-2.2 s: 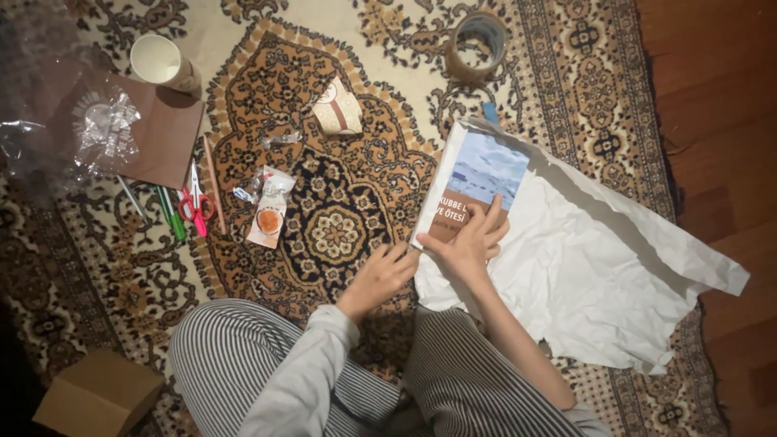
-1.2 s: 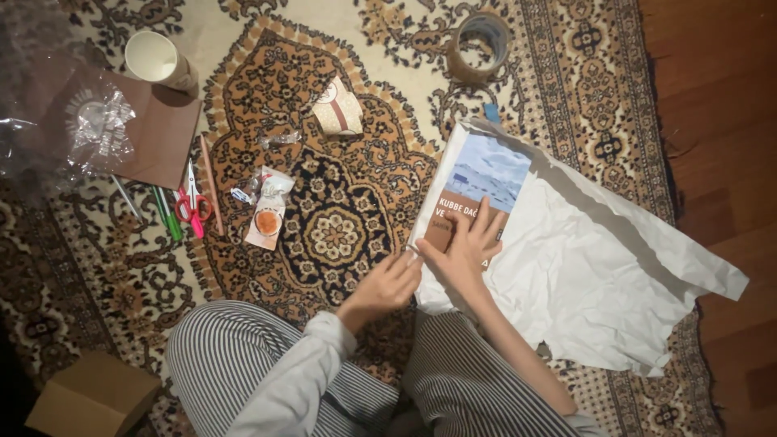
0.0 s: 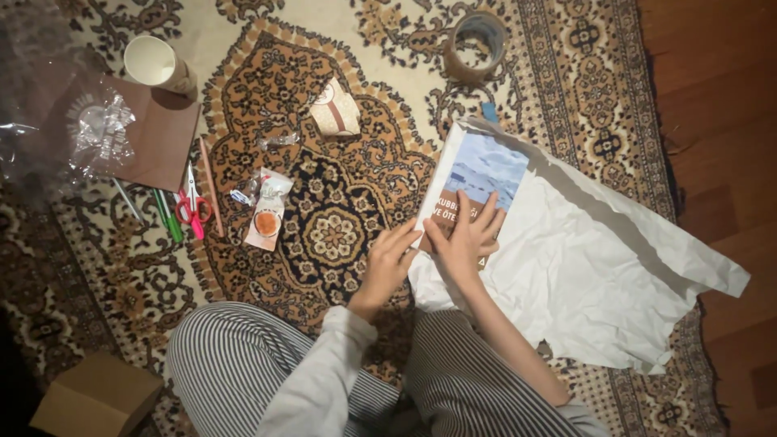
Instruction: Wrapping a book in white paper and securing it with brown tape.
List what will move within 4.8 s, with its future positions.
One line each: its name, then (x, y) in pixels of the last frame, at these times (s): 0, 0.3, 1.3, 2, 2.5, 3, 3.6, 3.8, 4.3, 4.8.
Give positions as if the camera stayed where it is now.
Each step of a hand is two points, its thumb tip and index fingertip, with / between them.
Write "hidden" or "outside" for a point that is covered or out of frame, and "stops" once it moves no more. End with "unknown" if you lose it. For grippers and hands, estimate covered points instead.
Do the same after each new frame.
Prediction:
right hand: (426, 224)/(461, 195) (422, 233)/(459, 193) (451, 270)/(428, 238) (429, 296)/(427, 277) (428, 306)/(429, 297) (448, 296)/(440, 280) (469, 246)/(471, 244) (469, 243)/(470, 236) (476, 243)/(472, 237) (456, 265)/(455, 250)

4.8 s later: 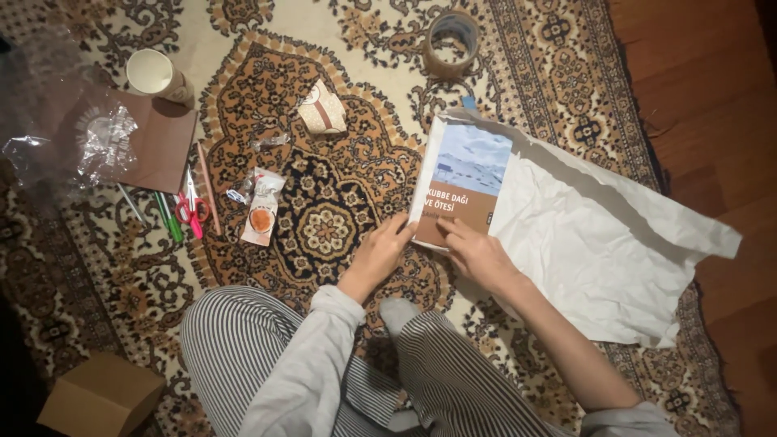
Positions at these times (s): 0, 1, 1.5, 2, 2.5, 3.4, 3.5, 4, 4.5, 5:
crumpled white wrapping paper: (571, 235) (571, 235) (573, 234) (565, 223) (566, 227) (568, 224) (569, 219) (570, 220) (571, 221) (575, 225)
left hand: (398, 240)/(414, 221) (420, 236)/(416, 223) stops
right hand: (447, 251)/(445, 237) (445, 221)/(456, 216) (491, 249)/(493, 237) (559, 238)/(561, 236) (590, 323)/(569, 297) (463, 292)/(478, 263) (462, 273)/(492, 240) (470, 262)/(509, 227) (439, 249)/(437, 215) (469, 229)/(463, 200)

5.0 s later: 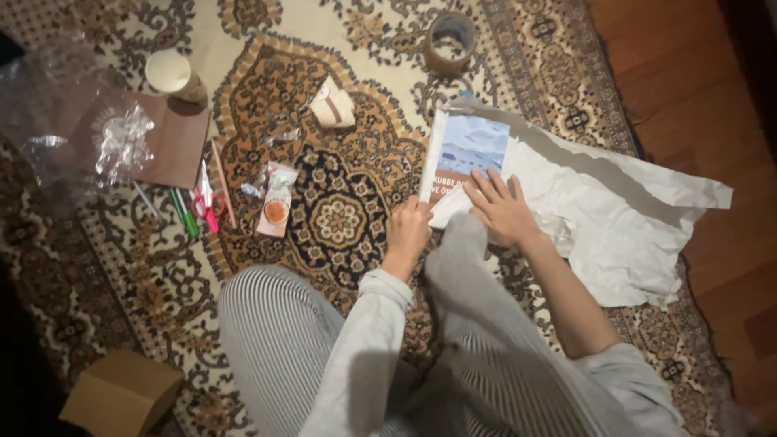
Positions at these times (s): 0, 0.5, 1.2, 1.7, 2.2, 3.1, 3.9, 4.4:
crumpled white wrapping paper: (571, 204) (568, 200) (558, 185) (571, 181) stops
roll of brown tape: (449, 44) (449, 44) (449, 44) (449, 44) (450, 41) (392, 111) (409, 107) (422, 143)
red-handled scissors: (206, 197) (206, 197) (203, 185) (229, 196) (335, 201) (351, 114) stops
left hand: (430, 214)/(425, 214) (427, 215)/(425, 216) (231, 199)/(230, 199) (243, 198)/(235, 209) (337, 209)/(333, 205) (413, 138)/(404, 124) (419, 146)/(419, 132) (411, 184)/(413, 170)
right hand: (474, 212)/(467, 184) (476, 221)/(465, 188) (432, 222)/(434, 196) (437, 158)/(438, 139) (455, 62)/(457, 50) (432, 114)/(434, 63) (410, 153)/(418, 58) (451, 187)/(414, 67)

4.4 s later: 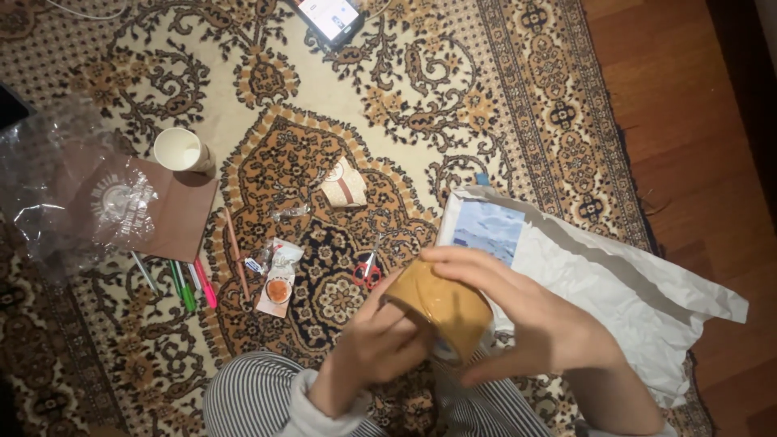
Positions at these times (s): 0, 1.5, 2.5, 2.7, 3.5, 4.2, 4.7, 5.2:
roll of brown tape: (437, 311) (411, 342) (398, 336) (399, 335) (399, 328) stops
red-handled scissors: (367, 269) (367, 269) (370, 266) (367, 264) (366, 315) (354, 307) (385, 298) (380, 297)
long strip of brown tape: hidden hidden (408, 291) (407, 289) (409, 287) (406, 284) (414, 279) (403, 244)
left hand: (422, 345)/(425, 332) (379, 349)/(380, 349) (365, 274)/(360, 262) (357, 270)/(353, 260) (361, 322)/(373, 296) (348, 318)/(360, 290) (395, 298)/(383, 281) (391, 298)/(381, 284)
right hand: (467, 381)/(437, 265) (437, 333)/(440, 326) (407, 294)/(411, 278) (404, 293)/(407, 280) (405, 287)/(410, 280) (412, 283)/(417, 278) (419, 264)/(424, 262) (403, 243)/(410, 227)

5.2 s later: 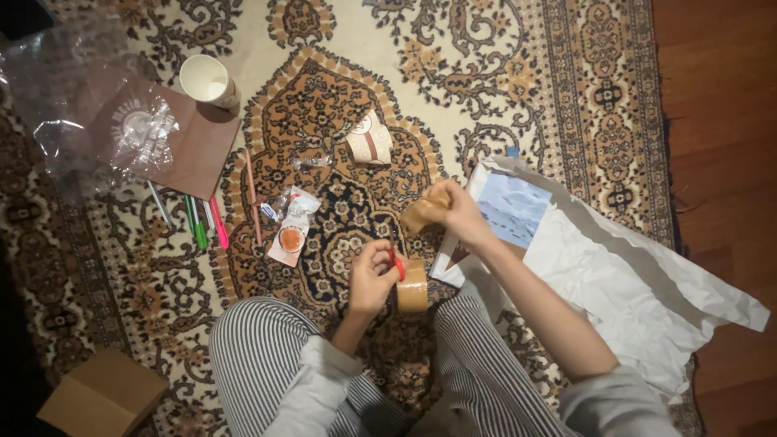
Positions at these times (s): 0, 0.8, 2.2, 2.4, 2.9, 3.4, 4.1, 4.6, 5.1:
roll of brown tape: (412, 286) (412, 286) (404, 301) (408, 295) stops
red-handled scissors: (396, 260) (397, 263) (387, 281) (383, 291) (369, 277) (388, 272) (362, 248) (376, 275) (359, 262)
long strip of brown tape: (424, 211) (396, 216) (401, 209) stops
small piece of brown tape: hidden hidden hidden hidden hidden hidden hidden (448, 263) (461, 280)
left hand: (404, 265)/(395, 249) (405, 269)/(397, 255) (394, 285)/(384, 263) (379, 298)/(381, 273) (364, 285)/(375, 264) (378, 274)/(398, 257) (350, 265)/(356, 240) (362, 270)/(358, 267) (457, 276)/(455, 254)
right hand: (424, 210)/(433, 195) (398, 223)/(395, 200) (416, 284)/(415, 270) (422, 281)/(417, 265) (423, 269)/(422, 264) (423, 270)/(421, 264) (432, 269)/(432, 266) (452, 258)/(448, 257) (471, 284)/(467, 278)

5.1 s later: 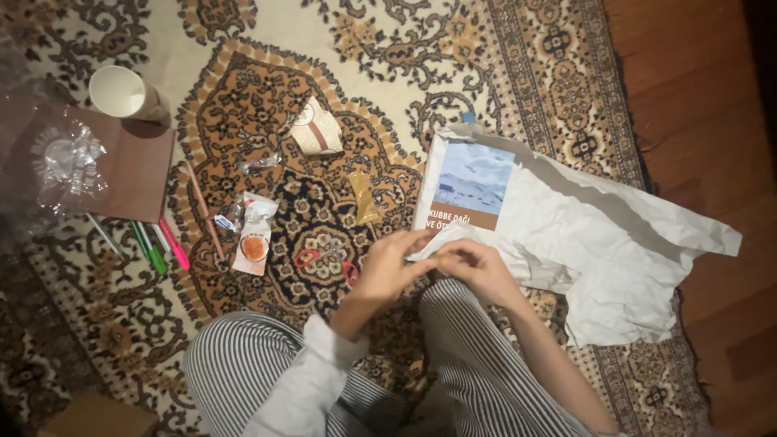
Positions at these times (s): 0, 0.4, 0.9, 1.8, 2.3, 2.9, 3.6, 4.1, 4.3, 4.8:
small piece of brown tape: (435, 259) (429, 246) stops
left hand: (429, 255)/(424, 234) (421, 243)/(420, 240) (415, 237)/(415, 235) (415, 235)/(405, 232) (425, 242)/(403, 240) (345, 268)/(341, 263) (327, 275)/(323, 277) (336, 273)/(333, 263) (359, 277)/(357, 270) (370, 280)/(362, 284)
right hand: (446, 261)/(441, 255) (434, 255)/(437, 239) (434, 249)/(434, 248) (433, 249)/(447, 244) (443, 244)/(459, 241) (479, 180)/(495, 151) (415, 228)/(417, 209) (386, 293)/(385, 264) (388, 298)/(383, 267) (389, 304)/(377, 266)

